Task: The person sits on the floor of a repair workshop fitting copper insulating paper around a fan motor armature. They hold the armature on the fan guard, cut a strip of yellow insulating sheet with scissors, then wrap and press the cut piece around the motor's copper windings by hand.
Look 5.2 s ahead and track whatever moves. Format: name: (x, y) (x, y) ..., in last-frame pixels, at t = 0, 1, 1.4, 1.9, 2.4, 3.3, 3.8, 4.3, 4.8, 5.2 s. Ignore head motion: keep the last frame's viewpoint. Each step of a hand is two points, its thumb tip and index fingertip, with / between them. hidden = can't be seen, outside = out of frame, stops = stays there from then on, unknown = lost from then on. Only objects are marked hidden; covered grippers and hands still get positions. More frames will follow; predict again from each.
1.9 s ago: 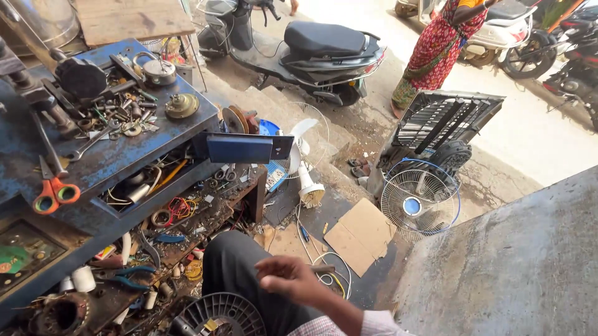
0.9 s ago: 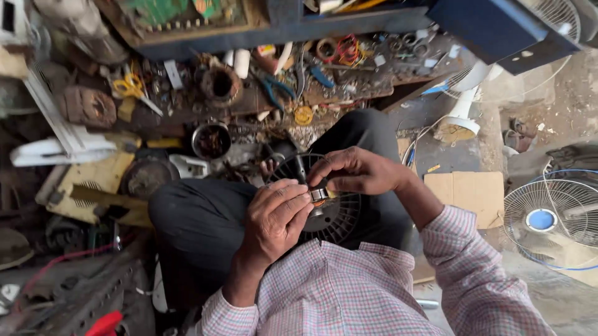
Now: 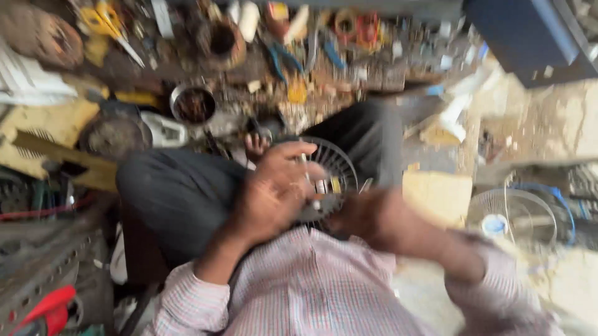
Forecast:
left hand: (317, 184)/(314, 173) (316, 209)/(313, 202) (312, 165)/(312, 160) (322, 155)/(309, 146) (307, 173)/(303, 171) (317, 168)/(315, 160) (327, 151)/(313, 146) (324, 215)/(322, 202) (314, 166)/(312, 160) (310, 171)/(307, 171)
right hand: (341, 231)/(333, 225) (330, 143)/(330, 139) (334, 225)/(333, 218) (319, 150)/(322, 146) (331, 141)/(329, 136) (330, 220)/(331, 214) (325, 143)/(326, 136) (351, 164)/(356, 153) (332, 230)/(338, 227) (325, 136)/(323, 131)

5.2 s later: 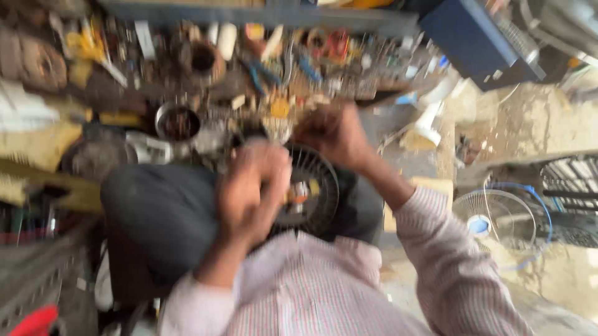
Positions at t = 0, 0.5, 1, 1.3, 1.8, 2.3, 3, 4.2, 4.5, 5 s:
left hand: (290, 174)/(287, 175) (300, 217)/(296, 210) (299, 204)/(301, 190) (296, 160)/(289, 152) (288, 189)/(286, 186) (297, 213)/(301, 198) (292, 188)/(290, 180) (313, 215)/(311, 201) (302, 209)/(296, 202) (297, 184)/(300, 178)
right hand: (304, 144)/(302, 140) (310, 173)/(305, 167) (328, 209)/(323, 198) (303, 149)/(305, 147) (309, 149)/(307, 141) (324, 174)/(324, 169) (307, 149)/(306, 144) (377, 186)/(384, 183) (311, 158)/(315, 148) (328, 241)/(321, 235)

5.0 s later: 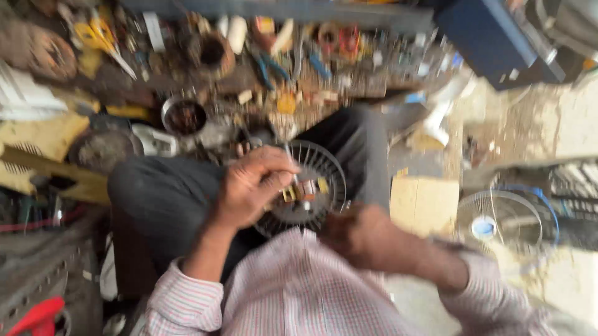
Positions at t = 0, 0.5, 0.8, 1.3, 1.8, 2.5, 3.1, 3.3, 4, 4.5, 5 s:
left hand: (302, 184)/(305, 177) (309, 154)/(301, 148) (292, 195)/(299, 189) (304, 212)/(302, 204) (307, 214)/(306, 202) (297, 171)/(299, 165) (301, 168)/(298, 164) (304, 211)/(302, 203) (304, 212)/(304, 200) (298, 185)/(302, 181) (303, 161)/(302, 152)
right hand: (331, 243)/(324, 236) (315, 146)/(309, 137) (340, 236)/(323, 224) (333, 192)/(328, 183) (338, 185)/(335, 182) (326, 229)/(334, 224) (318, 219)/(320, 214) (333, 178)/(334, 172) (324, 164)/(323, 162) (333, 233)/(329, 228) (308, 165)/(297, 153)

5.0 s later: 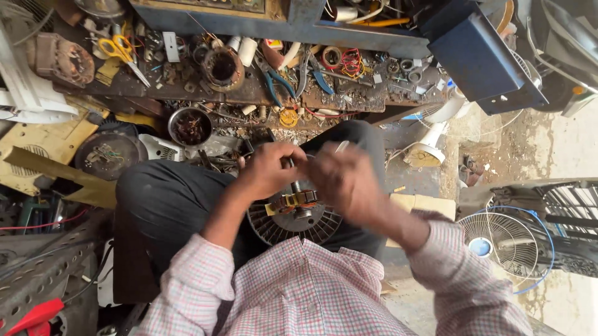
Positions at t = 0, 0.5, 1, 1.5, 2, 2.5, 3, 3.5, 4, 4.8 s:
copper-wound motor armature with round black fan guard: (297, 200) (306, 200) (289, 205) (305, 198) (303, 196) (309, 197) (288, 201) (299, 195) (294, 199) (300, 198)
left hand: (307, 174)/(306, 166) (309, 221)/(308, 211) (305, 179)/(298, 174) (294, 182)/(292, 180) (302, 222)/(302, 215) (310, 197)/(303, 178) (303, 180)/(299, 173) (306, 196)/(298, 174) (293, 181)/(292, 179) (295, 180)/(288, 173)
right hand: (313, 177)/(302, 166) (328, 192)/(325, 187) (314, 204)/(302, 199) (305, 150)/(307, 144) (325, 177)/(322, 173) (330, 238)/(318, 228) (310, 218)/(312, 217) (326, 170)/(326, 160) (307, 233)/(295, 223) (295, 156)/(298, 150)

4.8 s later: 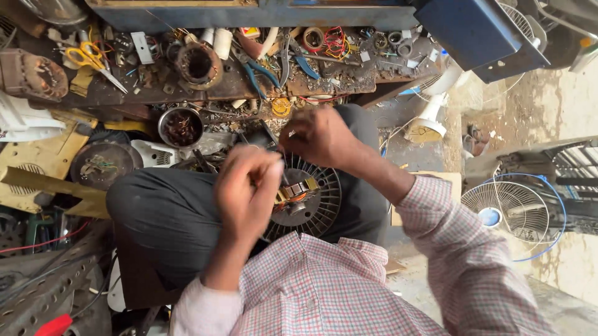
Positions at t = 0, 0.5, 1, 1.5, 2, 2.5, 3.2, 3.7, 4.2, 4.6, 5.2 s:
copper-wound motor armature with round black fan guard: (295, 191) (294, 191) (298, 188) (281, 197) (297, 187) (300, 188) (294, 190) (284, 189) (283, 184) (296, 191) (290, 192)
left hand: (288, 173)/(280, 166) (299, 216)/(298, 206) (297, 186)/(289, 169) (293, 164)/(290, 161) (294, 161)/(287, 157) (292, 200)/(290, 191) (289, 212)/(287, 203) (279, 199)/(266, 159) (289, 168)/(296, 163) (284, 184)/(282, 176) (305, 215)/(307, 206)
right hand: (286, 148)/(288, 142) (311, 167)/(308, 162) (324, 223)/(325, 219) (298, 196)/(297, 193) (298, 145)/(297, 139) (302, 156)/(298, 149) (306, 153)/(304, 149) (301, 147)/(306, 145) (298, 143)/(303, 142) (296, 150)/(292, 142) (343, 209)/(332, 198)

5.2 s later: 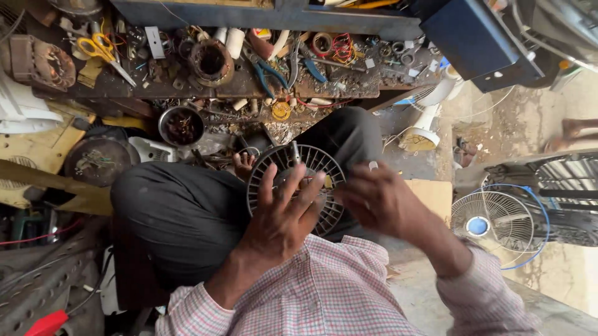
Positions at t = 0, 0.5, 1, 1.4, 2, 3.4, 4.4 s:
left hand: (314, 210)/(315, 201) (307, 208)/(300, 206) (296, 172)/(298, 168) (307, 209)/(305, 201) (304, 208)/(306, 199) (297, 160)/(293, 158) (301, 199)/(308, 192)
right hand: (349, 204)/(339, 194) (315, 162)/(317, 158) (328, 230)/(315, 224) (326, 178)/(325, 175) (337, 187)/(342, 185) (308, 208)/(312, 202) (346, 234)/(331, 228)

